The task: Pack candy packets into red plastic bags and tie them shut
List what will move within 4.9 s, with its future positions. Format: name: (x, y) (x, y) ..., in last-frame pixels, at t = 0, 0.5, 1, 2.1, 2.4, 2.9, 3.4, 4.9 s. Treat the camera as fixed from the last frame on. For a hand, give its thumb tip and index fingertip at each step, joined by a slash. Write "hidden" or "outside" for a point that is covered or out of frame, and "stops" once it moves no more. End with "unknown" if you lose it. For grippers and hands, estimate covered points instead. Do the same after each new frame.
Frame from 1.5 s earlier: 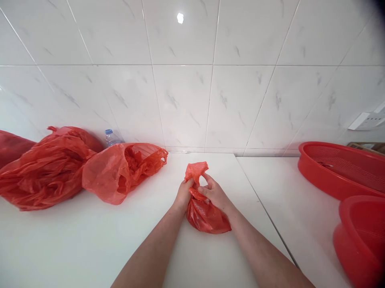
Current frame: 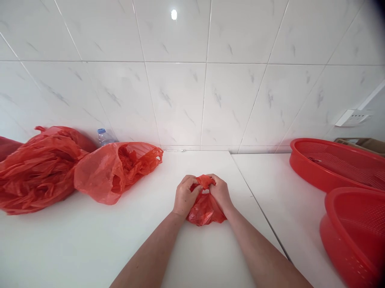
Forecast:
small red plastic bag of candy: (205, 206) (207, 200) (206, 183) (204, 186) (205, 186) (187, 196) (99, 225) (37, 244)
left hand: (199, 187)/(201, 188) (192, 180)/(192, 183) (171, 173)/(175, 176) (197, 187)/(192, 170) (195, 186)/(195, 173) (176, 186)/(180, 190) (73, 229)/(76, 219) (154, 181)/(156, 178)
right hand: (209, 185)/(204, 181) (219, 174)/(218, 171) (232, 172)/(237, 168) (213, 184)/(210, 172) (214, 182)/(211, 173) (222, 174)/(220, 170) (220, 176)/(219, 172) (199, 188)/(197, 186)

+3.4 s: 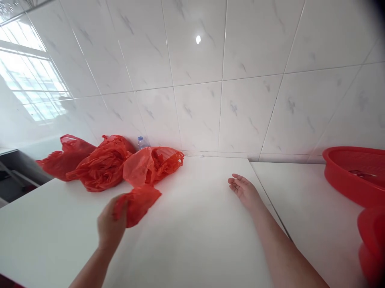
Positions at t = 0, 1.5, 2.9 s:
small red plastic bag of candy: (138, 204) (105, 208) (105, 208)
red plastic bag with handles: hidden (174, 176) (199, 166)
left hand: (126, 200)/(127, 195) (176, 178)/(178, 176) (173, 170)/(168, 163)
right hand: (235, 179)/(234, 175) (214, 187)/(212, 186) (210, 168)/(207, 175)

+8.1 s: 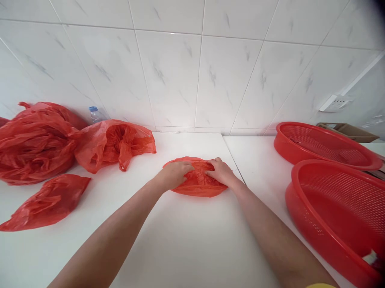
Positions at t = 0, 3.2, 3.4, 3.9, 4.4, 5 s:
handful of red and pink candy packets: hidden hidden hidden hidden (296, 156) (194, 162)
left hand: (184, 177)/(193, 176) (169, 172)/(162, 164) (169, 173)/(163, 164) (167, 173)/(162, 163) stops
right hand: (205, 171)/(206, 163) (198, 180)/(182, 171) (213, 175)/(204, 161) unknown

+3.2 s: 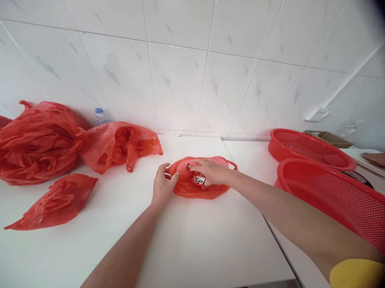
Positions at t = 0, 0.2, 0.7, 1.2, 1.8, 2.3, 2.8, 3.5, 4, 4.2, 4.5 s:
red plastic bag with handles: (202, 179) (201, 179) (202, 178) (202, 178) (199, 180) (202, 178) (208, 157) (204, 165) (201, 175) (198, 175) (195, 178)
handful of red and pink candy packets: hidden hidden hidden (292, 157) (200, 163) (202, 164) hidden hidden hidden hidden hidden
left hand: (178, 172)/(171, 165) (178, 173)/(172, 165) (177, 173)/(171, 164) (177, 173)/(172, 164) (174, 173)/(170, 163) (176, 174)/(169, 158) (170, 110)/(162, 95) (178, 172)/(168, 160) (174, 157)/(177, 158) (173, 159)/(178, 162) (178, 160)/(181, 163)
right hand: (205, 179)/(191, 171) (221, 174)/(212, 161) unknown

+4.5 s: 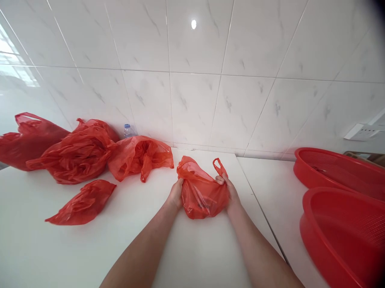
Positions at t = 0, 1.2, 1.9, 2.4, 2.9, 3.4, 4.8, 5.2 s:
red plastic bag with handles: (203, 196) (199, 202) (204, 205) (203, 202) (201, 204) (203, 206) (204, 192) (204, 197)
left hand: (188, 175)/(190, 179) (193, 180)/(190, 183) (202, 181)/(199, 169) (194, 174)/(200, 174) (200, 180)/(202, 176) (193, 187)/(197, 183) (186, 179)/(189, 175) (197, 181)/(198, 176)
right hand: (223, 173)/(223, 184) (200, 180)/(196, 173) unknown

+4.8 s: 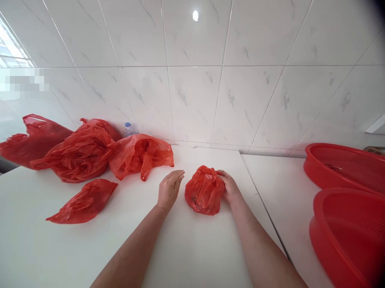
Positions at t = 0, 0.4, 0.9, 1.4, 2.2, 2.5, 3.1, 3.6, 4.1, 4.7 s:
small red plastic bag of candy: (85, 202) (85, 202) (85, 202) (85, 202) (85, 202) (85, 202) (85, 202) (42, 252) hidden hidden
red plastic bag with handles: (205, 191) (204, 197) (199, 188) (196, 188) (199, 190) (204, 192) (115, 214) (50, 227) hidden hidden
left hand: (185, 178)/(188, 174) (197, 180)/(198, 176) (173, 175)/(171, 178) (182, 187)/(173, 175) (184, 176)/(188, 173) (202, 192)/(186, 171) (116, 211)/(112, 190) (41, 241)/(33, 242) outside (154, 175)/(156, 170)
right hand: (214, 177)/(216, 175) (210, 179)/(211, 179) (221, 171)/(225, 175) (222, 171)/(220, 171) (215, 174)/(216, 176) (212, 186)/(206, 178) (207, 185)/(201, 179) (207, 186)/(202, 181) (205, 186)/(200, 181) (205, 183)/(200, 179)

